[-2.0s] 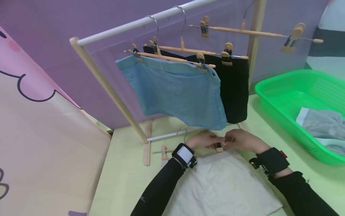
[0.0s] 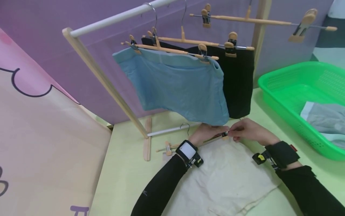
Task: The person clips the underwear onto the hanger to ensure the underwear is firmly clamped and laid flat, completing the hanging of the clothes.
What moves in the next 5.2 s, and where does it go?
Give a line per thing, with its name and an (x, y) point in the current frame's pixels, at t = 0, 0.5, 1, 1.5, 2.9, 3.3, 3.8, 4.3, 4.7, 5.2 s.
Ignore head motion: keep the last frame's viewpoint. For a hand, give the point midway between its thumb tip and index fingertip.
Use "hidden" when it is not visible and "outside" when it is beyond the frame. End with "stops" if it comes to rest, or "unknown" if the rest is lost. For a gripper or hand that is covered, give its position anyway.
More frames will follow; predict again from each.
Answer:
cream boxer shorts: (221, 179) (222, 176) (217, 177) (215, 178) (208, 182) (209, 183) stops
wooden clip hanger: (202, 143) (204, 143) (193, 142) (192, 143) (191, 147) (199, 143) (203, 141) stops
left hand: (223, 128) (218, 135) (190, 138) (172, 145) (169, 153) (169, 152) (172, 153) (172, 153) (171, 148) (171, 148)
right hand: (229, 136) (229, 137) (230, 137) (229, 138) (171, 142) (170, 147) (169, 142) stops

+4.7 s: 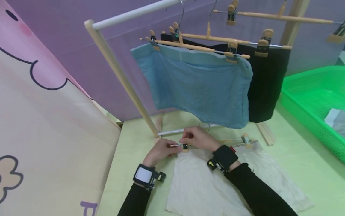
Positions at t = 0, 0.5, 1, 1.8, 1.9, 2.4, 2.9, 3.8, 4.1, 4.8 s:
cream boxer shorts: (224, 187) (225, 187) (226, 185) (229, 183) (229, 183) (231, 184) (237, 187) (250, 185) (257, 186) (281, 182)
wooden clip hanger: (218, 142) (218, 143) (209, 145) (212, 145) (212, 146) (213, 147) (219, 149) (230, 147) (234, 147) (264, 136)
left hand: (183, 149) (182, 149) (181, 148) (181, 149) (181, 150) (181, 151) (186, 152) (140, 108) (144, 107) (148, 111)
right hand: (182, 142) (182, 141) (215, 140) (246, 142) (246, 143) (246, 145) (253, 149) (267, 146) (273, 147) (304, 139)

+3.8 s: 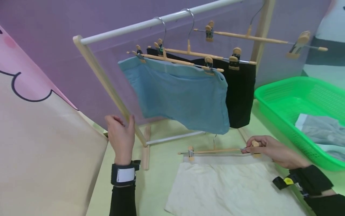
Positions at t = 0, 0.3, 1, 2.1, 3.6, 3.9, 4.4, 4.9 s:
cream boxer shorts: (234, 187) (240, 187) (261, 182) hidden (274, 84) (269, 81) (268, 90) (267, 96)
wooden clip hanger: (215, 151) (218, 152) (245, 140) hidden (243, 33) (229, 35) (223, 45) (221, 45)
left hand: (128, 117) (131, 115) (136, 120) stops
right hand: (247, 149) (252, 150) (277, 140) unknown

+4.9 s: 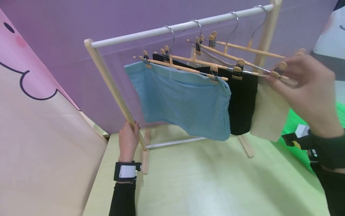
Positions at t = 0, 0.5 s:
right hand: (271, 73) (271, 117)

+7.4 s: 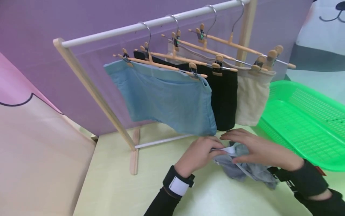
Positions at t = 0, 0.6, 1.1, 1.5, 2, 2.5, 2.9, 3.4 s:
gray boxer briefs: (245, 165) (219, 162) (205, 155) (208, 177) (200, 183) (201, 182) stops
left hand: (227, 152) (184, 142) (152, 134) (133, 161) (161, 155) (174, 179) (174, 176) unknown
right hand: (228, 151) (238, 150) (251, 141) unknown

